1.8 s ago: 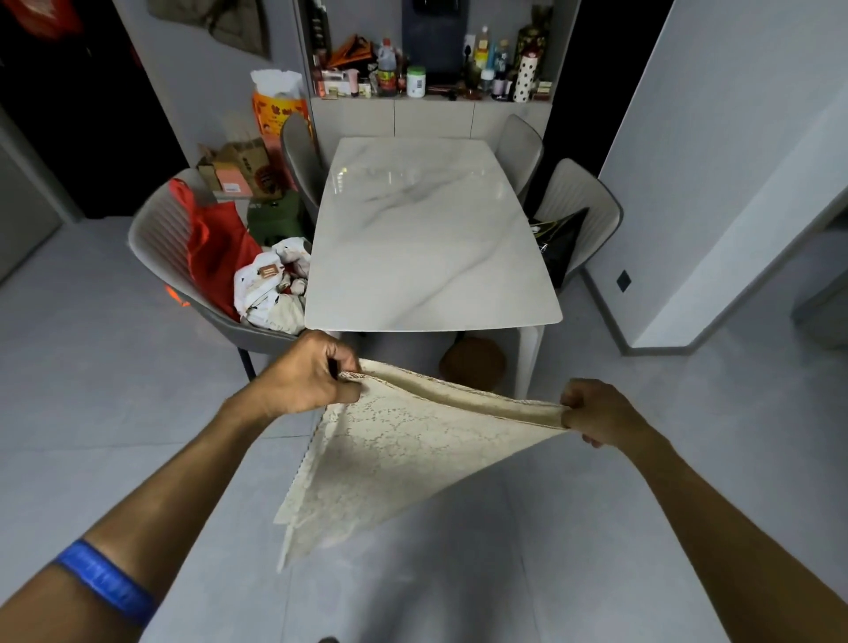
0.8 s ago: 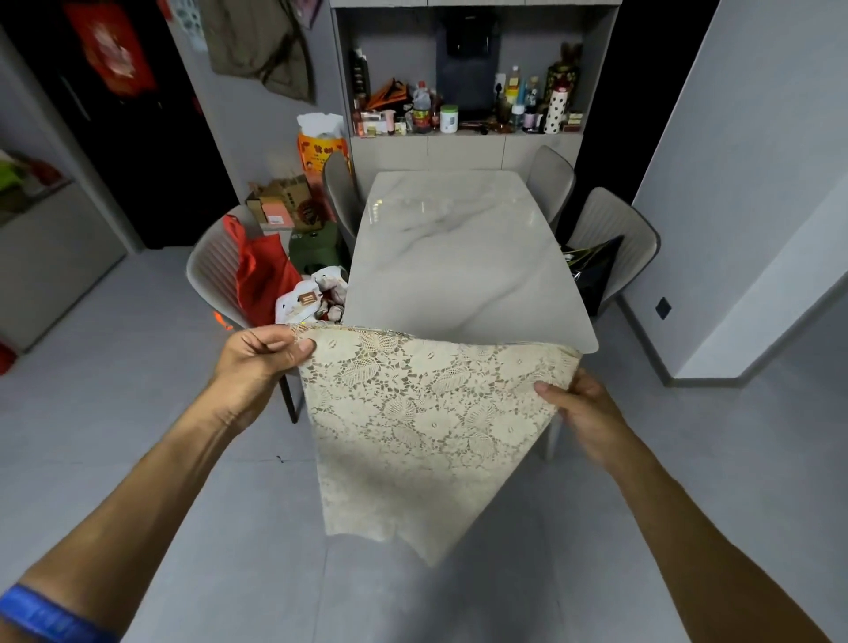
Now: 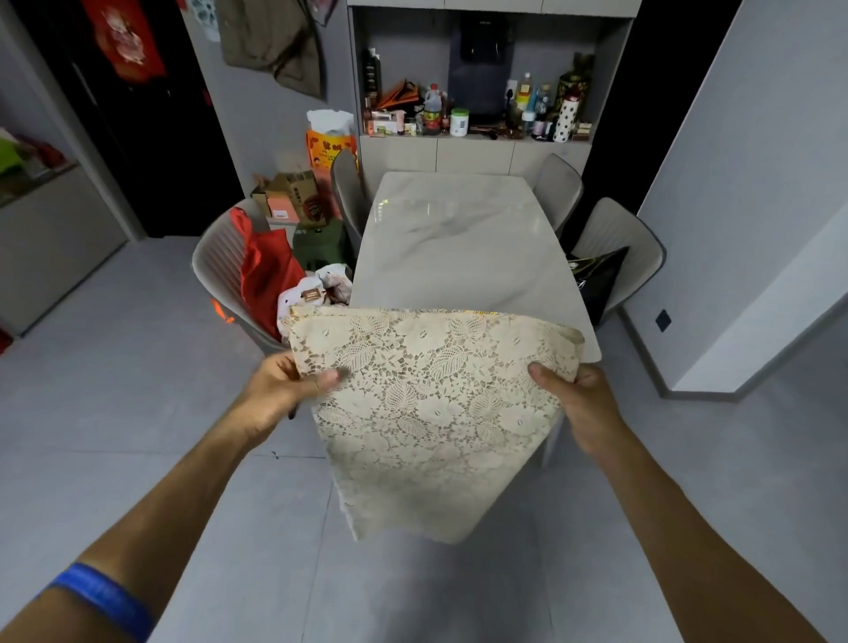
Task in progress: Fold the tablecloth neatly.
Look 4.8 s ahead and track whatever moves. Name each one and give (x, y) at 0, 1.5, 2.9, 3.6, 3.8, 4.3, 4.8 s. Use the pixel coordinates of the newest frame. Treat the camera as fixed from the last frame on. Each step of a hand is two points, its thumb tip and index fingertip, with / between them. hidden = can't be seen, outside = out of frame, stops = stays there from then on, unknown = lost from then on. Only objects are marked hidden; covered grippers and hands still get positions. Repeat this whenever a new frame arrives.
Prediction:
cream lace tablecloth: (431, 408) (523, 388) (489, 84) (444, 264) stops
left hand: (336, 373)/(341, 368) (419, 307)/(435, 304) (431, 69)/(432, 79) (397, 303)/(395, 306) (395, 292)/(394, 293) (408, 250)/(402, 251) (412, 241)/(411, 246)
right hand: (529, 369)/(525, 359) (617, 312)/(601, 315) (548, 63)/(548, 65) (491, 308)/(493, 310) (494, 286)/(492, 286) (480, 266)/(487, 263) (485, 249)/(486, 252)

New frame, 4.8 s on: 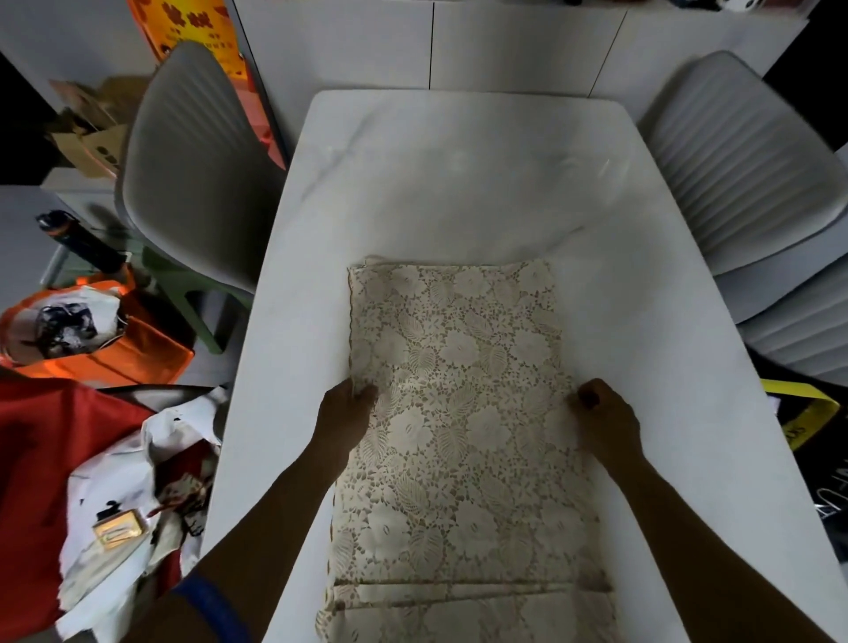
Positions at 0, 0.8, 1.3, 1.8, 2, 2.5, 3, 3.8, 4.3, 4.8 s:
cream lace tablecloth: (464, 451) (471, 450) (475, 494) (481, 525) (489, 563) (480, 610) (487, 614) (489, 602) (484, 599) (486, 517)
left hand: (370, 383)/(371, 382) (370, 385)/(363, 409) (414, 593)/(403, 537) outside outside outside outside outside outside outside
right hand: (570, 396)/(574, 403) (571, 387)/(579, 408) (566, 478)/(574, 446) outside outside outside outside outside outside outside

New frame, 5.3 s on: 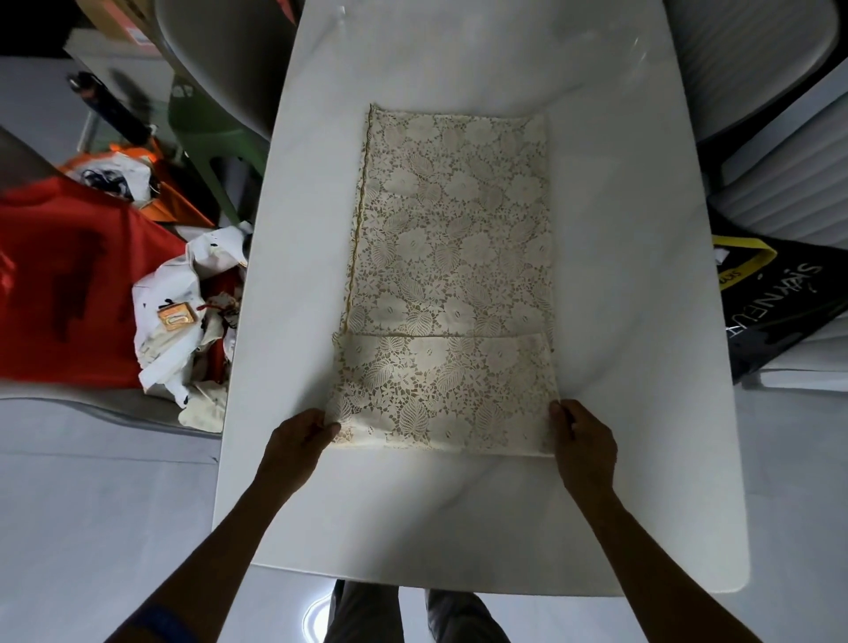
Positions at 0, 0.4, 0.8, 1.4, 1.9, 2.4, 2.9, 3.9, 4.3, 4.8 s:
cream lace tablecloth: (450, 289) (450, 283) (448, 283) (453, 300) (449, 310) (446, 288) (451, 293) (452, 323) (442, 374) (451, 330)
left hand: (337, 426)/(328, 439) (334, 409)/(329, 420) (340, 408)/(326, 415) (333, 418)/(324, 412) (303, 341)/(314, 353) (354, 365)/(331, 342) (357, 384)/(350, 371) (346, 404)/(327, 425) (313, 400)/(312, 415) (371, 344)/(360, 318)
right hand: (558, 405)/(552, 411) (559, 395)/(551, 405) (552, 402)/(564, 409) (560, 428)/(569, 423) (595, 397)/(574, 385) (531, 354)/(537, 345) (543, 363)/(546, 375) (554, 412)/(558, 413) (593, 438)/(588, 431) (545, 341)/(560, 327)

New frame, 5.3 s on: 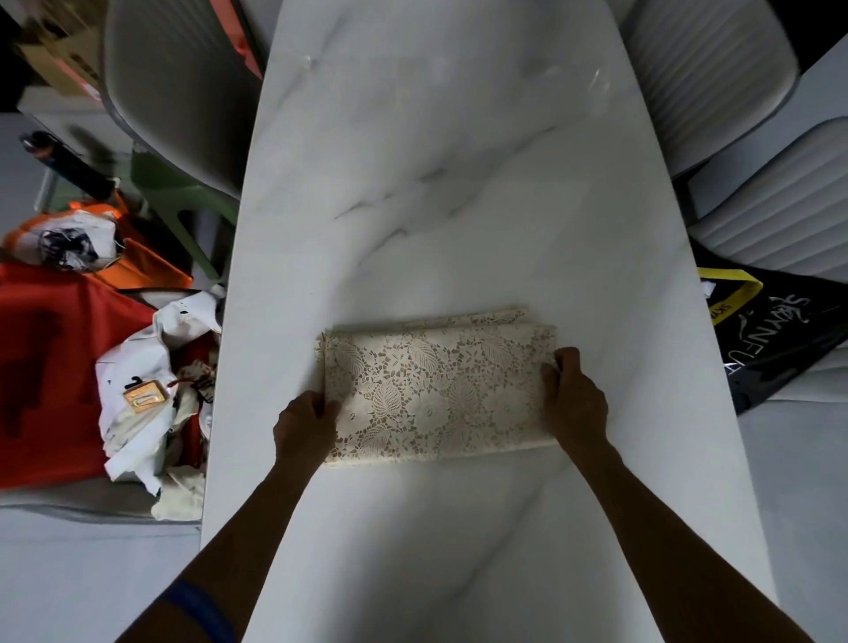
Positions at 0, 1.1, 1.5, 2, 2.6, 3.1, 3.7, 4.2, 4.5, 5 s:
cream lace tablecloth: (437, 390) (443, 388) (444, 384) (456, 407) (450, 410) (437, 410) (441, 457) (442, 461) (441, 457) (429, 463)
left hand: (334, 401)/(331, 413) (367, 345)/(363, 337) (369, 334)/(366, 319) (443, 380)/(432, 393) (357, 435)/(368, 444) (406, 487)/(380, 483) (356, 578)/(392, 529) (373, 602)/(399, 533) (389, 580)/(408, 542) (381, 516)/(345, 538)
right hand: (550, 364)/(555, 362) (532, 330)/(535, 328) (527, 327)/(542, 324) (521, 379)/(521, 356) (453, 542)/(427, 522) (512, 484)/(519, 468) (522, 624)/(484, 560) (514, 613)/(495, 580) (496, 634)/(487, 568) (481, 601)/(470, 509)

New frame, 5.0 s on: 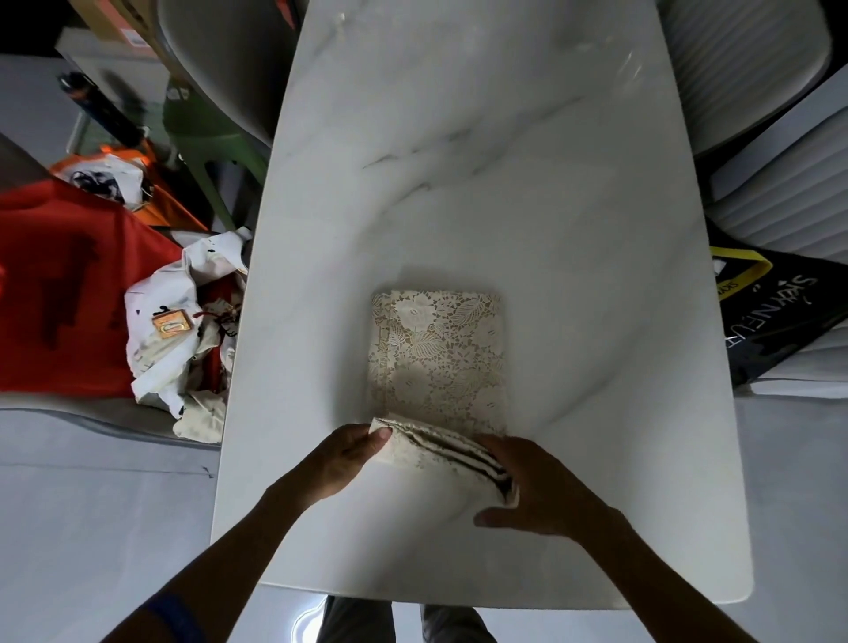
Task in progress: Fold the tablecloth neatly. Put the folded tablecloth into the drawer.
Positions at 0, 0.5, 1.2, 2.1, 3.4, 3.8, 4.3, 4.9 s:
cream lace tablecloth: (437, 391) (436, 374) (438, 366) (437, 363) (427, 410) (429, 406) (348, 530) hidden
left hand: (391, 431)/(355, 450) (374, 420)/(359, 449) (359, 383)/(361, 408) (365, 397)/(403, 356) (370, 407)/(361, 439) (387, 389)/(371, 409) (203, 587)/(189, 561) unknown
right hand: (476, 511)/(471, 436) (489, 436)/(492, 441) (509, 398)/(510, 420) (482, 445)/(460, 391) (432, 418)/(437, 377) (418, 423)/(425, 377) (394, 474)/(379, 458) unknown

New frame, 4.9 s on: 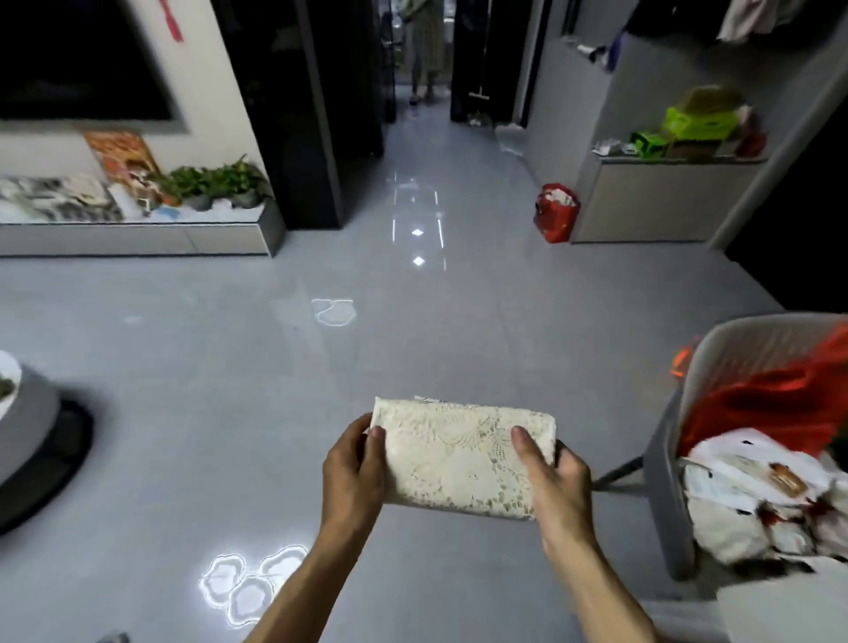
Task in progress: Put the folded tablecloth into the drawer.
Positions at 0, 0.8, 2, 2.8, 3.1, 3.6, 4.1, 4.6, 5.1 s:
cream lace tablecloth: (461, 457) (184, 252) (157, 150) (208, 231) (208, 236) (201, 227) (214, 221) (217, 240) (224, 252)
grey cabinet drawer: (228, 239) (228, 239) (228, 239) (228, 239) (233, 236) (247, 237) (216, 232) (213, 246) (213, 246)
left hand: (368, 423)/(383, 413) (135, 240)/(146, 247) (133, 140)/(139, 145) (195, 222)/(196, 224) (196, 232)/(199, 234) (185, 223)/(190, 222) (200, 217)/(204, 217) (207, 232)/(211, 236) (213, 248)/(213, 248)
right hand: (503, 429)/(504, 439) (217, 220)/(228, 241) (180, 144)/(181, 151) (233, 230)/(229, 234) (240, 246)/(231, 243) (243, 246)/(244, 244) (230, 229)/(231, 230) (230, 240)/(233, 240) (238, 247)/(245, 244)

